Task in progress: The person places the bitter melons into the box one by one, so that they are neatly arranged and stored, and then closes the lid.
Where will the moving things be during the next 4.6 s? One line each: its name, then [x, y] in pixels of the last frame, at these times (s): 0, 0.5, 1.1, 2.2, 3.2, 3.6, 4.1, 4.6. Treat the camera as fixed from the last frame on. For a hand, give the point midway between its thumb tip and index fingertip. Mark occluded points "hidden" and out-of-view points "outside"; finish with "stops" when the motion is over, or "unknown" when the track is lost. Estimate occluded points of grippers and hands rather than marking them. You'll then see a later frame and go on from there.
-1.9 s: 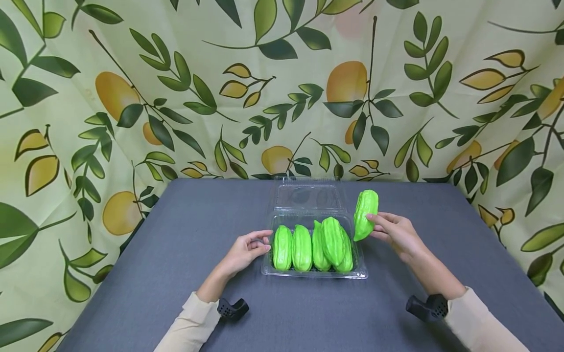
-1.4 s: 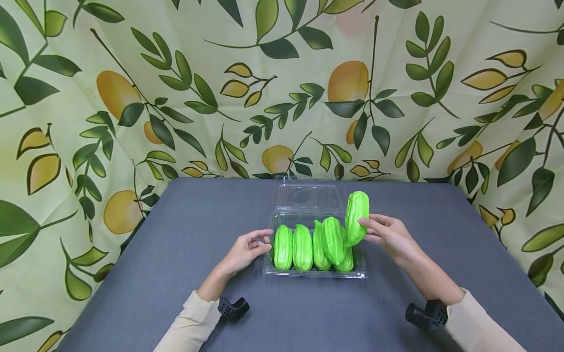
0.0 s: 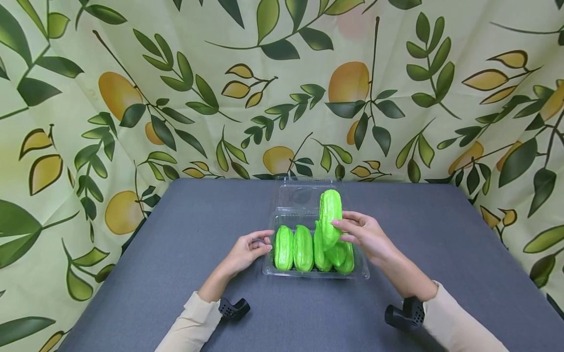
green bitter melon: [330, 217] [317, 221] [304, 228] [292, 237] stops
left hand: [274, 243] [274, 243] [274, 243] [274, 243] [274, 242] [275, 242] [274, 241] [262, 227]
right hand: [340, 218] [327, 221] [312, 226] [298, 235] [297, 232] [299, 233] [310, 231] [327, 216]

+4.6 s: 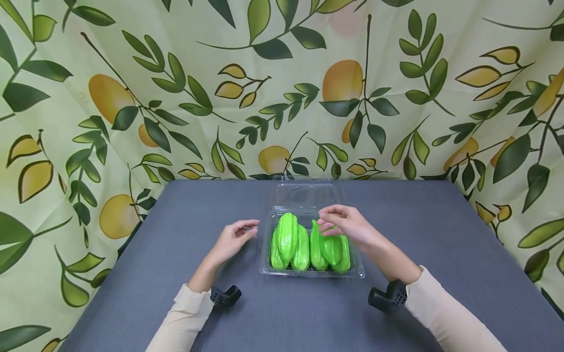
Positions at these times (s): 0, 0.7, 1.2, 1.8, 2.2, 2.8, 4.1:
left hand: [259, 228] [256, 206] [260, 199] [266, 201] [271, 202] stops
right hand: [323, 216] [342, 200] [350, 198] stops

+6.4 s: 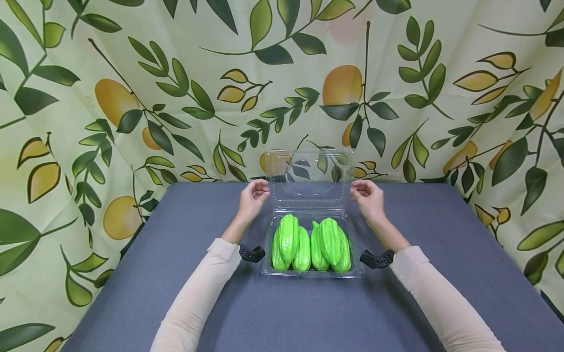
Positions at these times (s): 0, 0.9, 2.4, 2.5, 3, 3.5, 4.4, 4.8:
clear plastic clamshell box: [310, 225] [312, 226] [312, 230] [312, 230] [312, 231] [312, 233] stops
left hand: [270, 189] [268, 183] [266, 199] [266, 199] [265, 201] [262, 203] [262, 210] [263, 214]
right hand: [356, 188] [358, 187] [365, 199] [365, 198] [367, 203] [368, 205] [369, 216] [370, 219]

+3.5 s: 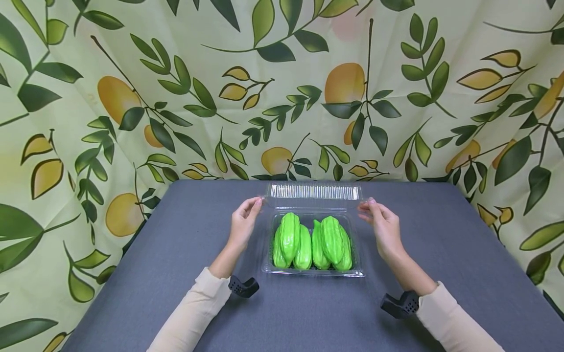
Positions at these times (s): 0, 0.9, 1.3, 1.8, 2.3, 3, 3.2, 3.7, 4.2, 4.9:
left hand: [263, 201] [263, 208] [264, 212] [266, 217] [267, 221] [268, 230] [268, 232] [268, 239] [269, 242] [269, 247]
right hand: [370, 203] [370, 215] [372, 218] [367, 220] [367, 228] [366, 236] [366, 239] [365, 244] [364, 253] [360, 264]

